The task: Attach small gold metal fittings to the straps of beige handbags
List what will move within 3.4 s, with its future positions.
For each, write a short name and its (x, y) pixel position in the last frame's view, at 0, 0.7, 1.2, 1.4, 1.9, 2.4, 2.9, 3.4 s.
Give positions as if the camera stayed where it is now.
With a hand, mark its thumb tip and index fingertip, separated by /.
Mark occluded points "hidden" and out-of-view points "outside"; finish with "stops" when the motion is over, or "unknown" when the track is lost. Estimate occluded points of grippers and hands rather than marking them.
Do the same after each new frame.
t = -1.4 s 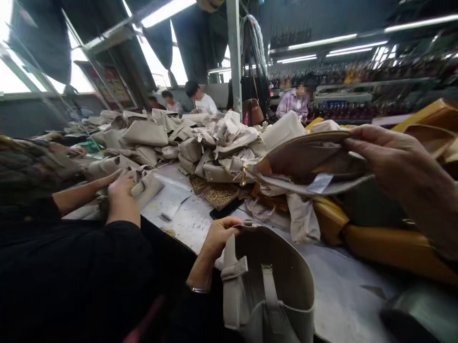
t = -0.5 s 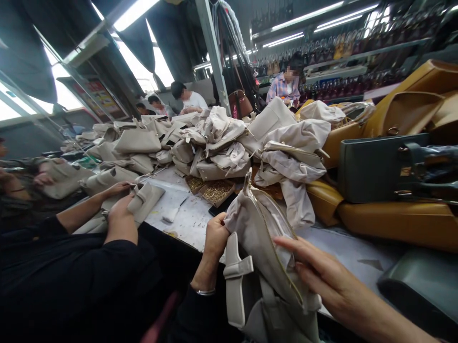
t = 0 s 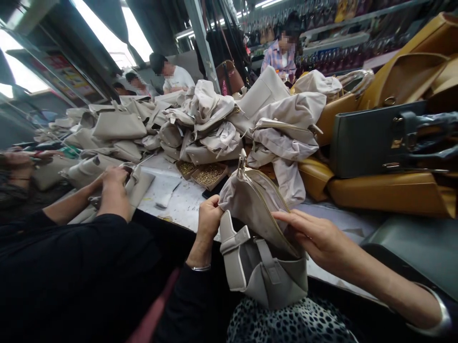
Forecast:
beige leather handbag: (263, 269) (265, 257) (251, 259) (256, 260) (255, 250) (250, 250) (250, 255) (242, 236)
beige zippered lining pouch: (258, 210) (273, 229) (262, 234) (258, 236) (266, 241) (264, 243) (261, 247) (248, 234)
left hand: (231, 202)/(225, 209) (225, 200)/(224, 204) (226, 207)/(227, 203) (226, 209)/(227, 196) (226, 208)/(230, 199) (224, 211)/(226, 194) (229, 207)/(233, 206) (225, 208)/(229, 209)
right hand: (298, 230)/(272, 216) (300, 267)/(291, 277) unknown

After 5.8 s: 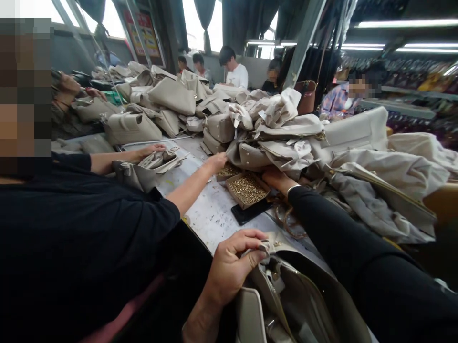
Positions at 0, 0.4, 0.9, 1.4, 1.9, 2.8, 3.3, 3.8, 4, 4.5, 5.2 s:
beige leather handbag: (286, 300) (308, 311) (317, 331) (329, 340) outside outside outside outside outside outside outside
beige zippered lining pouch: (295, 305) (311, 314) (326, 327) (341, 336) hidden hidden hidden hidden hidden outside outside
small gold metal fitting: hidden hidden hidden (318, 231) (342, 290) (346, 289) (343, 285) (348, 289) (351, 293) hidden hidden
left hand: (266, 253)/(268, 256) (271, 251)/(272, 251) (271, 253)/(273, 251) (290, 265)/(288, 259) (322, 286)/(320, 283) (334, 292)/(338, 292) (331, 286)/(334, 287) (337, 292)/(350, 298) (337, 297)/(355, 306) (314, 288)/(320, 287) (276, 299)/(296, 282)
right hand: (262, 185)/(262, 181) (257, 184)/(258, 179) (266, 183)/(263, 182) (329, 237)/(320, 230) (358, 301)/(349, 298) (362, 305)/(346, 296) (358, 299)/(341, 292) (356, 300)/(350, 303) (358, 302)/(353, 306) (352, 310)/(348, 314) outside

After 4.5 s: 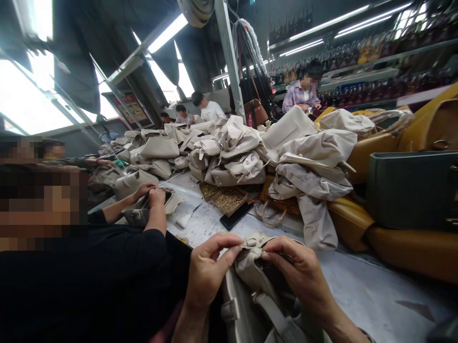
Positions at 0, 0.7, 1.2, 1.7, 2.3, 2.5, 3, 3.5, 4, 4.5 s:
beige leather handbag: (266, 303) (265, 310) (271, 316) (290, 315) (287, 314) (287, 313) (288, 317) (289, 315) stops
beige zippered lining pouch: (268, 281) (255, 299) (268, 303) (278, 299) (290, 294) (287, 289) (286, 289) hidden hidden hidden
left hand: (239, 248)/(243, 247) (235, 270)/(250, 254) (258, 258)/(262, 246) (264, 238)/(260, 240) (260, 237)/(259, 232) (260, 241)/(261, 233) (257, 240)/(261, 231) (261, 236)/(258, 231) (262, 237)/(260, 233) (263, 238)/(263, 233)
right hand: (263, 254)/(264, 258) (264, 302)/(263, 308) (261, 296)/(264, 299) (273, 263)/(272, 268) (274, 250)/(274, 257) (274, 246)/(275, 252) (273, 243)/(272, 248) (267, 248)/(263, 251) (270, 248)/(265, 250) (274, 247)/(269, 250)

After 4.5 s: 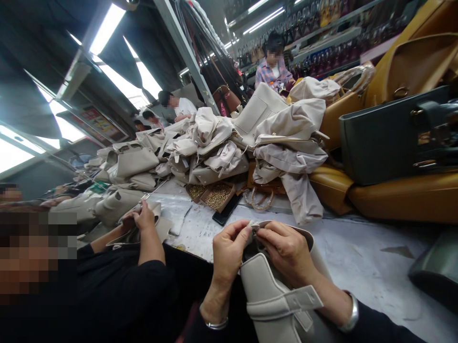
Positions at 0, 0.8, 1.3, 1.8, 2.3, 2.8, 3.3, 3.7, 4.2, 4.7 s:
beige leather handbag: (285, 295) (284, 289) (284, 289) (283, 291) (281, 292) (282, 295) (283, 293) (268, 285) (261, 280) (255, 274)
left hand: (250, 228)/(249, 223) (249, 227)/(248, 223) (251, 227)/(250, 223) (252, 228)/(252, 225) (250, 229)/(249, 225) (250, 241)/(249, 225) (242, 247)/(249, 238) (241, 264)/(245, 258) (240, 276)/(241, 272) (238, 267)/(236, 260)
right hand: (261, 235)/(257, 238) (262, 233)/(256, 237) (261, 232)/(257, 237) (261, 232)/(262, 237) (260, 232)/(261, 237) (261, 233)/(262, 240) (255, 241)/(252, 238) (252, 264)/(250, 254) (254, 270)/(249, 265) (244, 262)/(243, 255)

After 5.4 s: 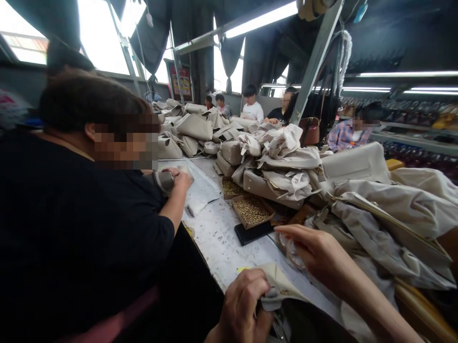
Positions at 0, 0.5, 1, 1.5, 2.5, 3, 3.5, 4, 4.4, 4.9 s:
beige leather handbag: (293, 314) (281, 296) (281, 302) (275, 288) outside outside outside outside outside outside
left hand: (265, 299)/(272, 293) (261, 295)/(266, 295) (256, 297)/(263, 297) (257, 270)/(252, 248) (315, 340)/(296, 314) outside outside outside outside outside
right hand: (292, 242)/(273, 235) (254, 215)/(256, 212) (253, 213)/(256, 212) (248, 206)/(252, 212) unknown

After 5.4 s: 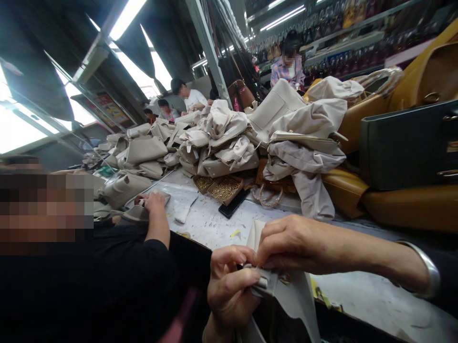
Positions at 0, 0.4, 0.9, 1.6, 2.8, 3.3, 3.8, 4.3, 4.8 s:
beige leather handbag: (283, 300) (287, 305) (281, 299) (284, 298) (284, 304) (272, 298) (274, 268) (271, 251) (285, 281)
left hand: (268, 286)/(260, 281) (269, 285)/(268, 289) (264, 285)/(257, 280) (258, 274)/(258, 275) (262, 267)/(262, 265) (239, 223)/(236, 217) (224, 218)/(219, 214) (231, 263)/(225, 244) (245, 288)/(244, 299)
right hand: (265, 268)/(264, 277) (257, 274)/(271, 281) (265, 271)/(261, 277) (259, 264)/(273, 267) (260, 263)/(272, 270) (276, 213)/(275, 220) outside/(265, 294) (316, 274)/(298, 240) (350, 271)/(343, 277)

